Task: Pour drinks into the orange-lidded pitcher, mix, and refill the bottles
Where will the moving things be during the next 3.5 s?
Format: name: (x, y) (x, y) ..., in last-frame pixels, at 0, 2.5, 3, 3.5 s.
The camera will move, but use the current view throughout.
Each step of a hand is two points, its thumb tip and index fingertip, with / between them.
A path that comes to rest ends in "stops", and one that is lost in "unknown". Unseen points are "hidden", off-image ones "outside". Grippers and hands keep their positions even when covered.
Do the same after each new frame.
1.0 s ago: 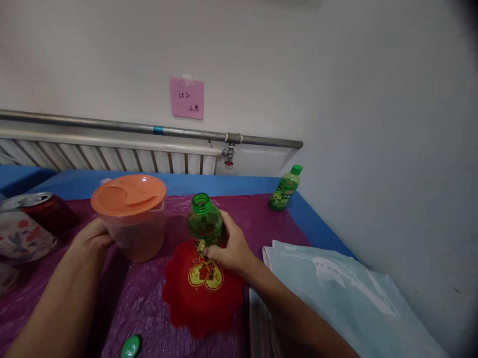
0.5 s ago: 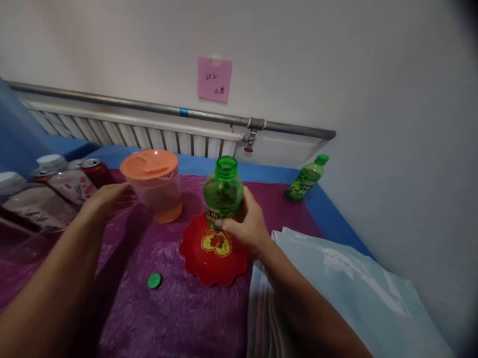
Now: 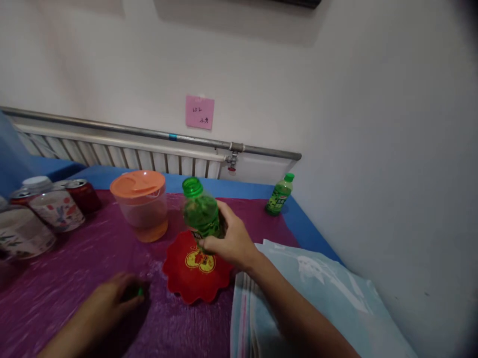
green plastic bottle: (201, 214) (272, 205) stops
green bottle cap: (140, 291) (298, 187) stops
clear bottle with green neck band: outside outside outside (127, 275)
white bottle cap: hidden outside outside (49, 246)
right hand: (201, 241)/(201, 203) (266, 209)/(272, 197) (176, 260)/(161, 239) (132, 324)/(140, 243)

